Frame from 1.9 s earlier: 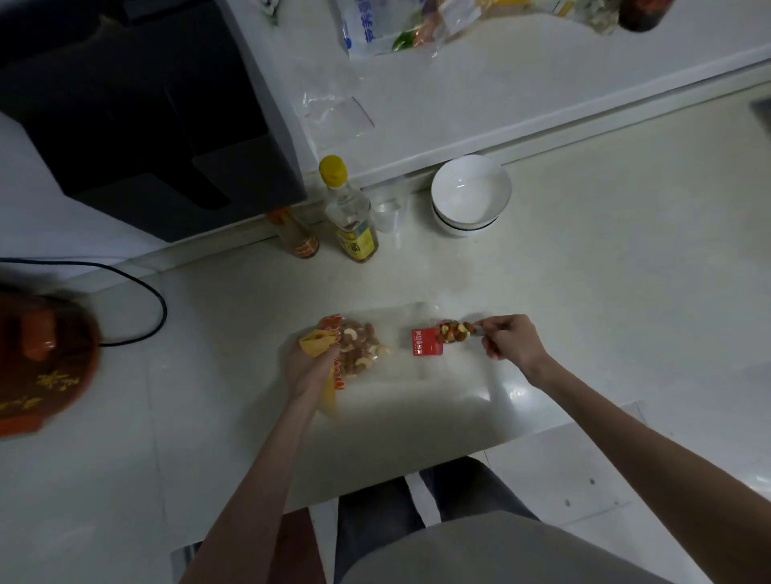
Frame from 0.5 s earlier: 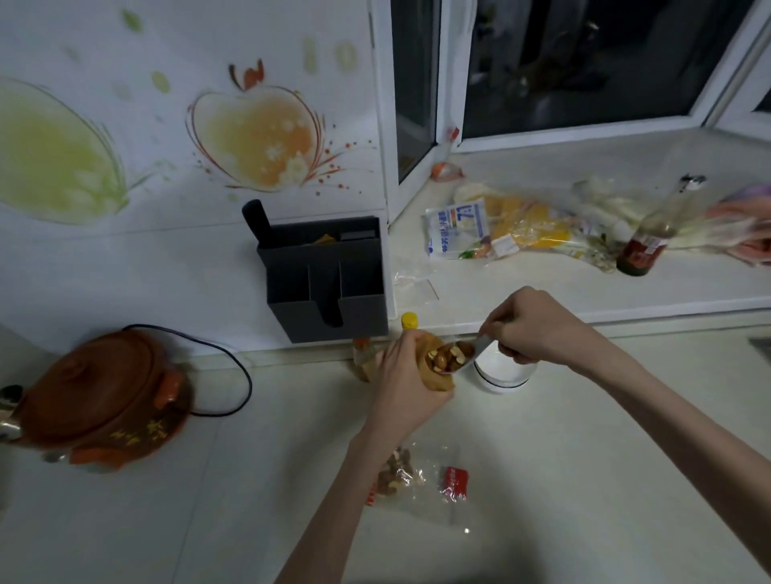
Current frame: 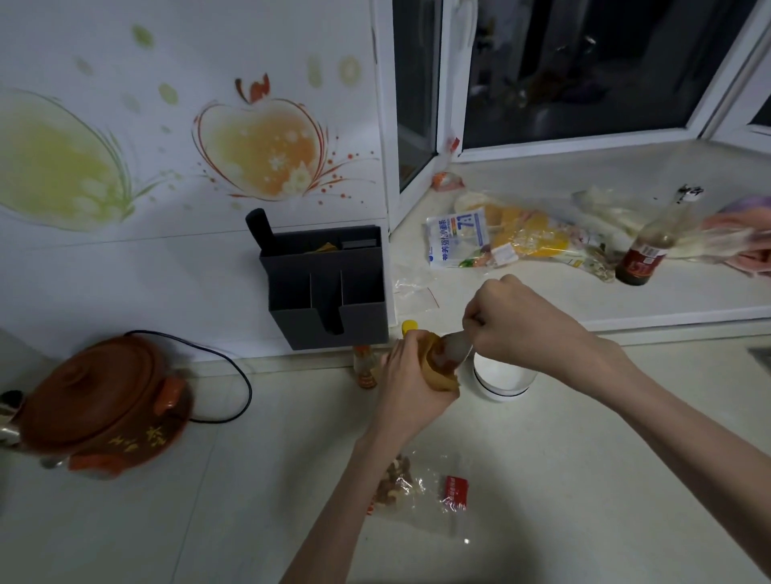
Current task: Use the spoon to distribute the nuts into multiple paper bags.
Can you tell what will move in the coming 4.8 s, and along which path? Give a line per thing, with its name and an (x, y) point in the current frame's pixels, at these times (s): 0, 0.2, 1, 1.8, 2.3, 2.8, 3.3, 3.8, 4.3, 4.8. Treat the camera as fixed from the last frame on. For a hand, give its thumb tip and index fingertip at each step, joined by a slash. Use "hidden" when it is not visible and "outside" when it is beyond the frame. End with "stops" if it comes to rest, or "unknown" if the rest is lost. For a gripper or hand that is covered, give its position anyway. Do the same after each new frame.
white ceramic spoon with red pattern: (455, 346) (465, 339) (509, 491) (418, 475) (403, 458) (385, 461) (385, 469) (398, 470) (428, 470) (464, 467)
brown paper pouch with window: (435, 365) (419, 381) (380, 471) (354, 492) (346, 491) (347, 484) (346, 482) (340, 483) (337, 484) (343, 487)
clear plastic bag of nuts: (413, 489) (413, 489) (413, 489) (394, 468) (389, 461) (381, 461) (381, 467) (379, 470) (382, 467) (384, 466)
left hand: (458, 385)/(434, 341) (445, 400)/(421, 361) (409, 471)/(389, 444) (374, 483)/(365, 464) (366, 479)/(359, 464) (366, 480)/(362, 467) (362, 475)/(359, 469) (353, 472)/(352, 468) stops
right hand: (468, 333)/(481, 344) (500, 319)/(485, 335) (541, 507)/(525, 496) (450, 471)/(443, 479) (427, 469)/(420, 462) (411, 463)/(403, 467) (413, 484)/(393, 485) (431, 485)/(417, 481) (458, 486)/(438, 470) (495, 486)/(474, 472)

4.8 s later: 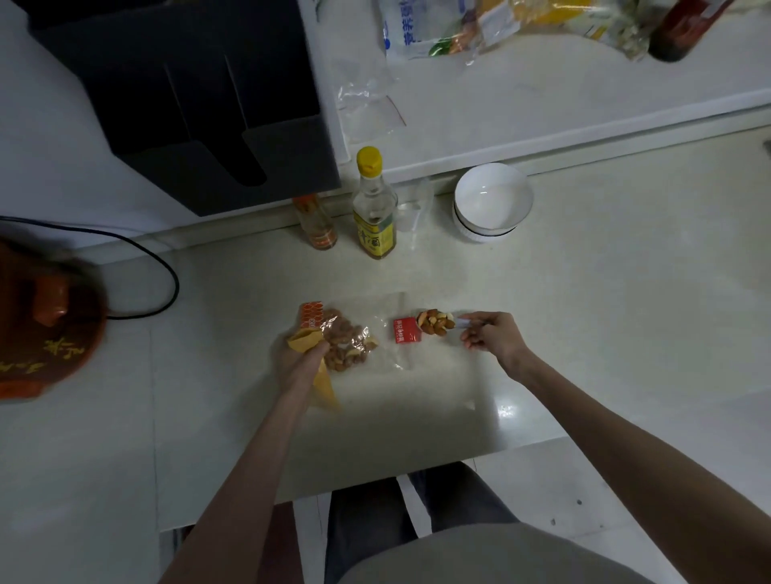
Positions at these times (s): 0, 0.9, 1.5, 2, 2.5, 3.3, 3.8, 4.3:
white ceramic spoon with red pattern: (448, 321) (498, 276) (531, 227) (519, 192) (543, 209) (474, 333) (445, 329) (407, 344)
brown paper pouch with window: (316, 364) (431, 295) (475, 249) (461, 228) (420, 240) (328, 397) (306, 394) (297, 390)
left hand: (327, 347)/(320, 342) (449, 319)/(434, 276) (488, 277)/(473, 223) (488, 257)/(463, 199) (460, 260)/(429, 211) (354, 395)/(334, 361) (328, 384)/(303, 363) (318, 376)/(303, 355)
right hand: (482, 336)/(459, 325) (537, 277)/(511, 277) (592, 200)/(560, 218) (579, 161)/(545, 175) (616, 186)/(585, 208) (516, 342)/(491, 330) (480, 344)/(462, 338) (439, 354)/(416, 342)

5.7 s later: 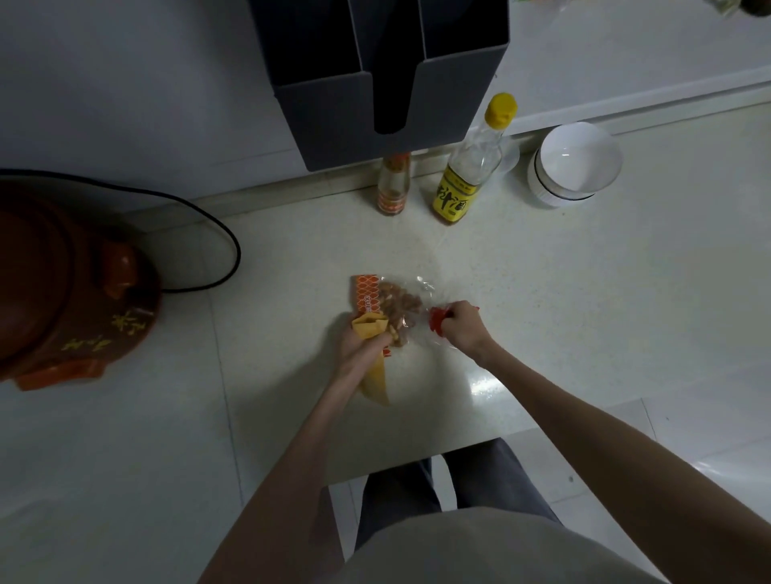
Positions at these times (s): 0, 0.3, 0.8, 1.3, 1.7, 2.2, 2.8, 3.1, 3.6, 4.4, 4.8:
white ceramic spoon with red pattern: (419, 317) (419, 316) (455, 313) (506, 316) (544, 314) (591, 259) (685, 203) (689, 212) (726, 199) (680, 280) (620, 322)
brown paper pouch with window: (372, 354) (369, 354) (370, 353) (370, 353) (379, 345) (482, 267) (552, 217) (562, 218) (533, 235) (505, 268) (491, 332)
clear plastic bag of nuts: (404, 311) (406, 313) (414, 316) (417, 315) (424, 315) stops
left hand: (393, 336)/(386, 324) (392, 335)/(389, 325) (389, 333)/(387, 324) (389, 334)/(386, 327) (405, 342)/(379, 316) (514, 305)/(494, 244) (561, 254)/(575, 179) (574, 256)/(587, 186) (564, 276)/(557, 209) (550, 295)/(533, 245) (563, 311)/(502, 273)
right hand: (440, 320)/(439, 334) (447, 330)/(431, 331) (487, 326)/(470, 318) (541, 336)/(518, 325) (581, 327)/(558, 323) (659, 256)/(625, 262) outside/(730, 211) outside/(758, 212) outside outside/(729, 280) (667, 270)/(653, 294)

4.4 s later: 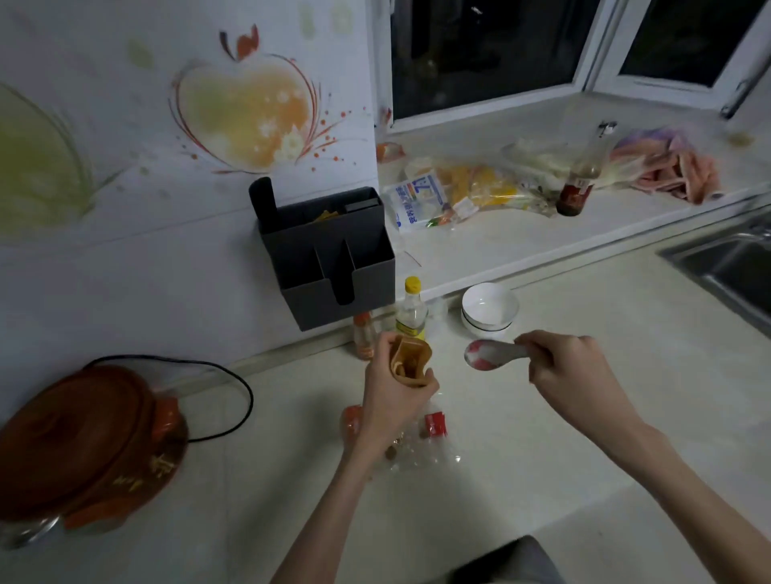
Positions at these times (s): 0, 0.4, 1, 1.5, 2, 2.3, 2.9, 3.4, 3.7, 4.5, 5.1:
white ceramic spoon with red pattern: (495, 353) (491, 390) (540, 389) (576, 393) (577, 416) (581, 414) (531, 358) (470, 343) (470, 348) (441, 341) (434, 273)
brown paper pouch with window: (410, 364) (420, 416) (480, 372) (515, 396) (521, 425) (526, 418) stops
brown paper pouch with window: (325, 217) (325, 217) (325, 217) (325, 217) (325, 217) (325, 217) (325, 217) (325, 217) (331, 219) (355, 178) (429, 271)
left hand: (436, 375)/(414, 346) (449, 385)/(420, 373) (489, 350)/(503, 327) (536, 370)/(530, 365) (512, 396)/(506, 394) (501, 392)/(501, 383) (446, 323)/(458, 314) (331, 219)/(336, 200) (340, 222)/(339, 225) (333, 168)/(346, 163) (390, 246)/(394, 236)
right hand: (538, 349)/(518, 349) (506, 353)/(501, 368) (506, 343)/(498, 348) (540, 365)/(552, 368) (547, 394)/(549, 392) (554, 392)/(552, 393) (513, 324)/(519, 343) (463, 315)/(466, 332) (466, 319)/(466, 336) (446, 306)/(440, 327) (415, 272)/(416, 292)

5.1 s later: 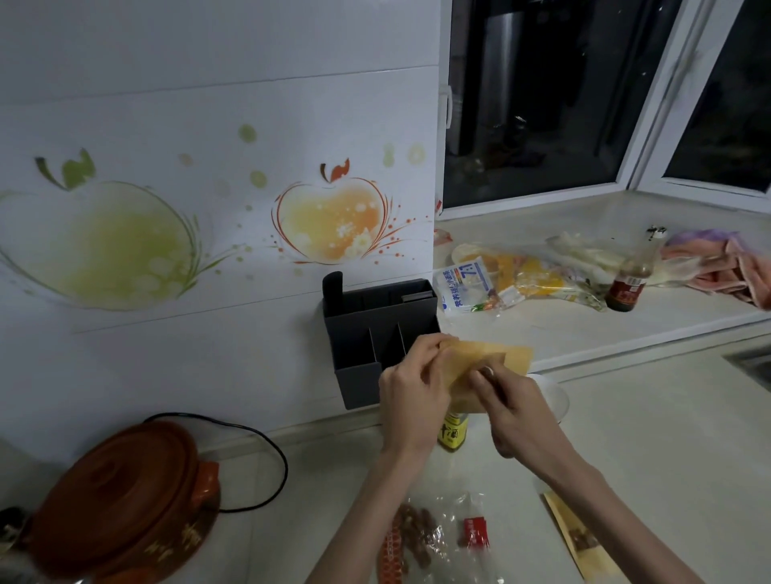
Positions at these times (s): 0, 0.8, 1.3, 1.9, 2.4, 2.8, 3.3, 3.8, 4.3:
white ceramic spoon with red pattern: (489, 376) (488, 387) (496, 386) (493, 404) (490, 418) (517, 479) (508, 475) (501, 490) (480, 450)
brown paper pouch with window: (482, 371) (489, 375) (493, 370) (502, 395) (485, 430) (478, 458) (462, 444) (453, 455) (444, 454)
left hand: (447, 346)/(452, 337) (462, 391)/(481, 372) (477, 392)/(491, 376) (481, 401)/(495, 355) (462, 413)/(485, 415) (466, 428)/(473, 455) (446, 418)/(459, 436) (450, 448)/(446, 473) (436, 444)/(423, 470)
right hand: (469, 372)/(470, 393) (465, 382)/(483, 407) (476, 380)/(494, 408) (485, 398)/(500, 425) (469, 413)/(480, 433) (460, 426)/(477, 444) (443, 412)/(454, 437) (449, 431)/(466, 455) (455, 443)/(471, 456)

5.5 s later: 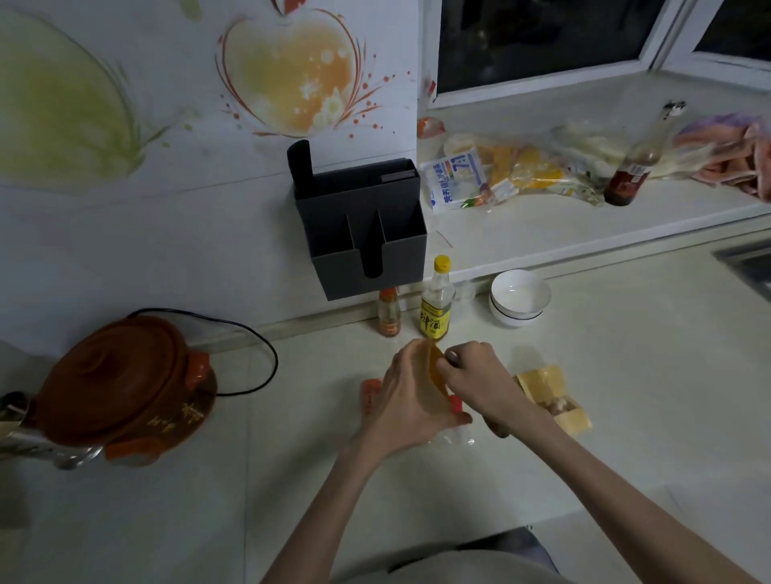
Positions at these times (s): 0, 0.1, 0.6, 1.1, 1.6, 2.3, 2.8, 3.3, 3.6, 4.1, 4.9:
white ceramic spoon with red pattern: (492, 418) (488, 420) (492, 412) (495, 406) (463, 397) (441, 378) (426, 400) (416, 401) (414, 402) (421, 397) (469, 387)
brown paper pouch with window: (436, 371) (432, 382) (405, 420) (358, 433) (367, 423) (368, 414) stops
clear plastic bag of nuts: (412, 409) (412, 409) (412, 409) (412, 409) (413, 406) (411, 388) (411, 396) (403, 396) (402, 397) (410, 397) (418, 389)
left hand: (471, 417)/(426, 335) (479, 425)/(427, 337) (420, 435)/(409, 403) (375, 430)/(366, 415) (382, 413)/(377, 411) (383, 417)/(379, 409) (387, 429)/(382, 419) (391, 426)/(384, 417) (389, 423)/(384, 416) (388, 422)/(382, 412) (384, 419)/(383, 410)
right hand: (442, 359)/(463, 378) (438, 361)/(460, 378) (477, 380)/(479, 408) (505, 391)/(511, 412) (476, 380)/(474, 395) (460, 371)/(451, 376) (457, 396)/(443, 405) (441, 405)/(433, 410) (432, 405)/(414, 397) (439, 394)/(428, 392) (484, 384)/(474, 385)

